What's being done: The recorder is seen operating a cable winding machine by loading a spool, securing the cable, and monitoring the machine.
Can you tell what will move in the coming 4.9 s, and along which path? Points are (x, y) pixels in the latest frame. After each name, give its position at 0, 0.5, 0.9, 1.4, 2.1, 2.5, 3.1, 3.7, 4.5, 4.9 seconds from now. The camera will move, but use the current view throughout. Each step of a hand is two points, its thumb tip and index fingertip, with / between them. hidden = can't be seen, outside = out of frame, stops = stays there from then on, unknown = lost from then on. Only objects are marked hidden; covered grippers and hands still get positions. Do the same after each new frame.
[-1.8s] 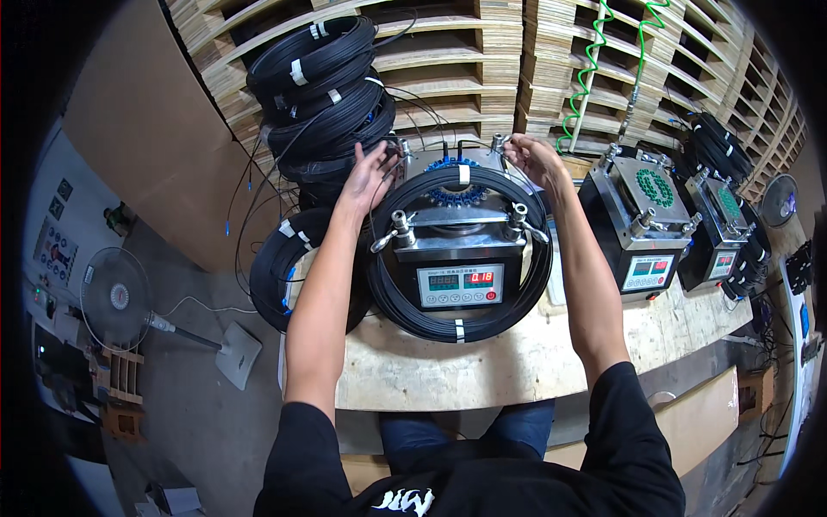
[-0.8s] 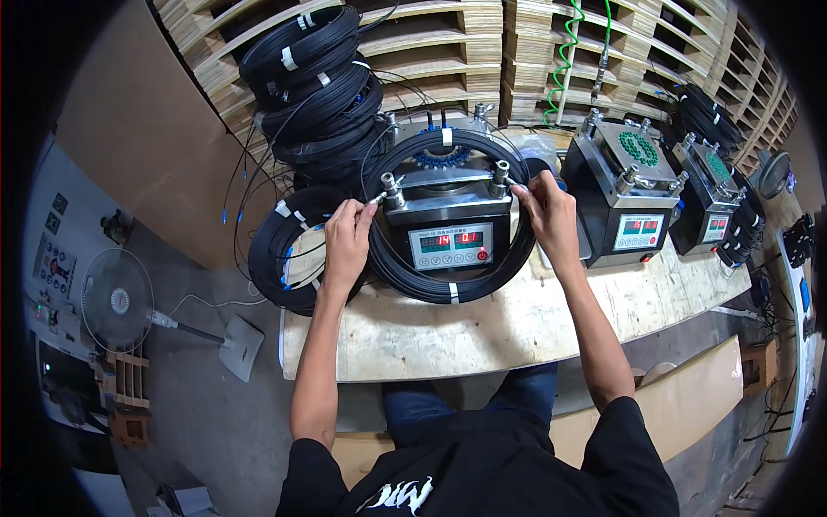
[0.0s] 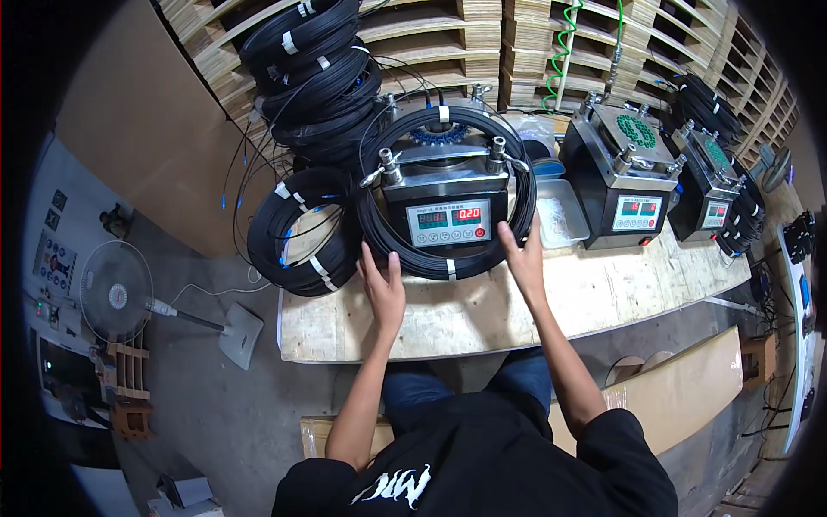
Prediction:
left hand: (394, 254)/(367, 239) (406, 250)/(383, 241) (380, 251)/(366, 238) (398, 227)/(387, 232) (342, 179)/(346, 176) (354, 90)/(371, 107) (355, 96)/(373, 108) (365, 92)/(402, 109) (374, 92)/(406, 113) (372, 95)/(400, 109)
right hand: (505, 222)/(530, 199) (508, 231)/(527, 199) (512, 229)/(531, 202) (517, 221)/(526, 219) (553, 160)/(542, 164) (494, 72)/(488, 84) (503, 72)/(495, 85) (510, 74)/(475, 101) (501, 79)/(477, 101) (497, 80)/(475, 92)

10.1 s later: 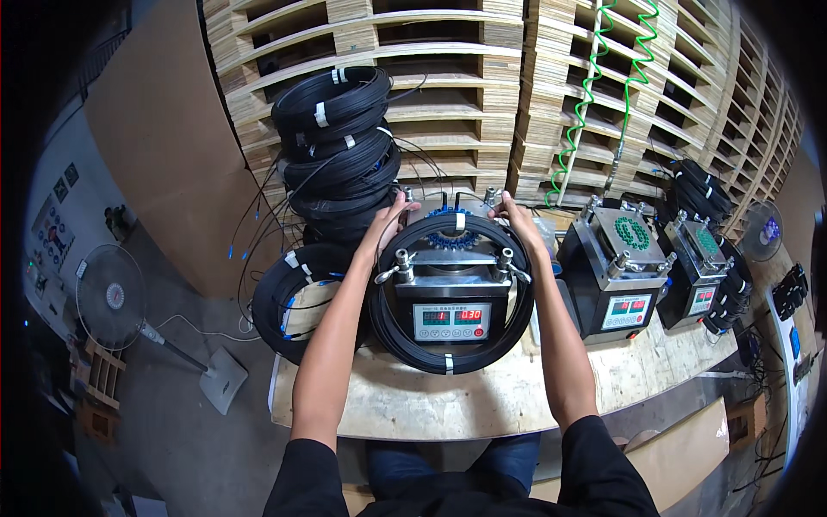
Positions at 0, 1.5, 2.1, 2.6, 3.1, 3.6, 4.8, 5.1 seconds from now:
left hand: (401, 191)/(419, 207) (411, 217)/(411, 210) (412, 215)/(391, 200) (416, 216)/(392, 199) (394, 186)/(405, 187) (401, 183)/(407, 187) (391, 280)/(384, 274) (398, 280)/(389, 272)
right hand: (505, 191)/(489, 216) (501, 184)/(496, 190) (500, 189)/(498, 186) (481, 188)/(487, 188) (503, 204)/(502, 195) (513, 220)/(506, 216) (522, 262)/(529, 269) (518, 263)/(526, 268)

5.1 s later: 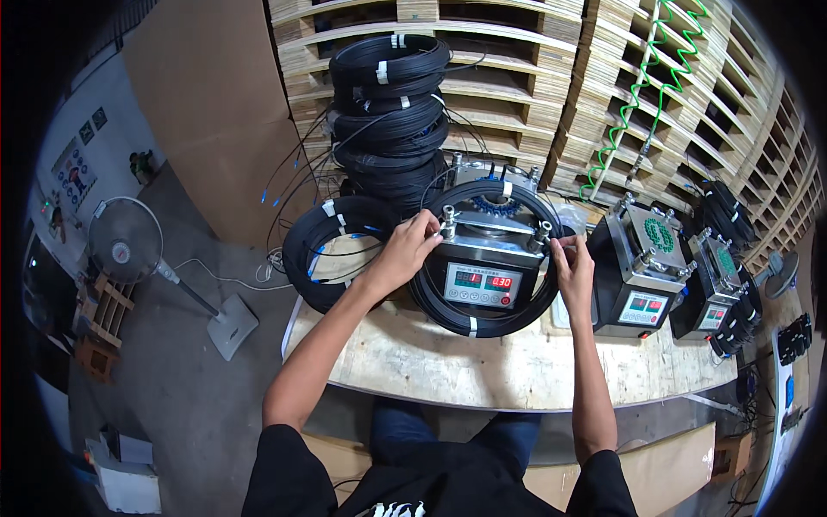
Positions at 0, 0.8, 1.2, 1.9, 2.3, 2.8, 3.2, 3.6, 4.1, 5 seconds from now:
left hand: (445, 237)/(437, 228) (484, 234)/(475, 216) (453, 230)/(428, 194) (451, 230)/(436, 202) (447, 230)/(432, 200) (492, 181)/(487, 168) (504, 182)/(508, 171) (489, 184)/(486, 176) (489, 158)/(484, 159) (508, 173)/(504, 183)
right hand: (557, 242)/(563, 249) (551, 245)/(560, 249) (549, 254)/(563, 247) (530, 254)/(540, 250) (509, 219)/(521, 222) (504, 193)/(507, 187) (506, 169)/(507, 164) (509, 190)/(513, 183) (523, 173)/(528, 170) (514, 186)/(516, 173)

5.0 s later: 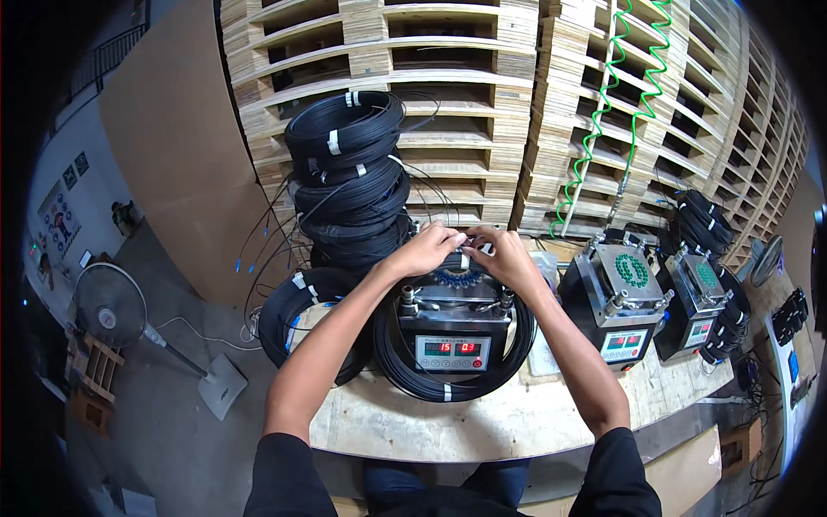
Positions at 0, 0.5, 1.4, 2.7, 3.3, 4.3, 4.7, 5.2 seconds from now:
black coiled cable with white tape: (454, 326) (452, 327) (452, 324) (430, 444) stops
square metal fixture plate with blue ring: (456, 270) (456, 270) (456, 270) (456, 270) (456, 270) (449, 222) (429, 222) (419, 217)
left hand: (463, 238)/(461, 245) (435, 236)/(436, 235) (430, 266)/(432, 246) (421, 396)/(423, 383) (418, 393)/(417, 378) (434, 266)/(423, 238) (410, 253)/(400, 263) (406, 253)/(396, 263)
right hand: (469, 251)/(470, 236) (480, 238)/(481, 237) (480, 266)/(480, 245) (452, 395)/(450, 380) (449, 392)/(450, 380) (486, 188)/(487, 201) (440, 179)/(450, 196) (427, 180)/(441, 192)

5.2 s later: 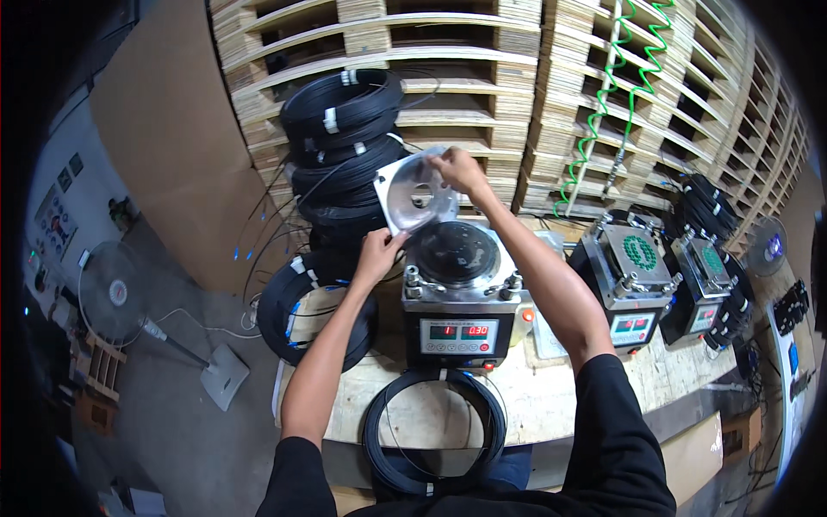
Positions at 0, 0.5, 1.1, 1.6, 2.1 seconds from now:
square metal fixture plate with blue ring: (419, 194) (409, 192) (387, 196) (409, 196) (412, 198)
metal spray gun on green coiled hose: (610, 180) (615, 173) (595, 184) (566, 198) (520, 245)
left hand: (406, 232)/(396, 242) (392, 232)/(383, 245) (371, 239)/(363, 247) (401, 236)/(394, 240) (411, 240)/(404, 246)
right hand: (426, 156)/(441, 168) (591, 168)/(597, 169) (584, 176)/(590, 171) (563, 182)/(555, 167) (509, 232)/(508, 226)

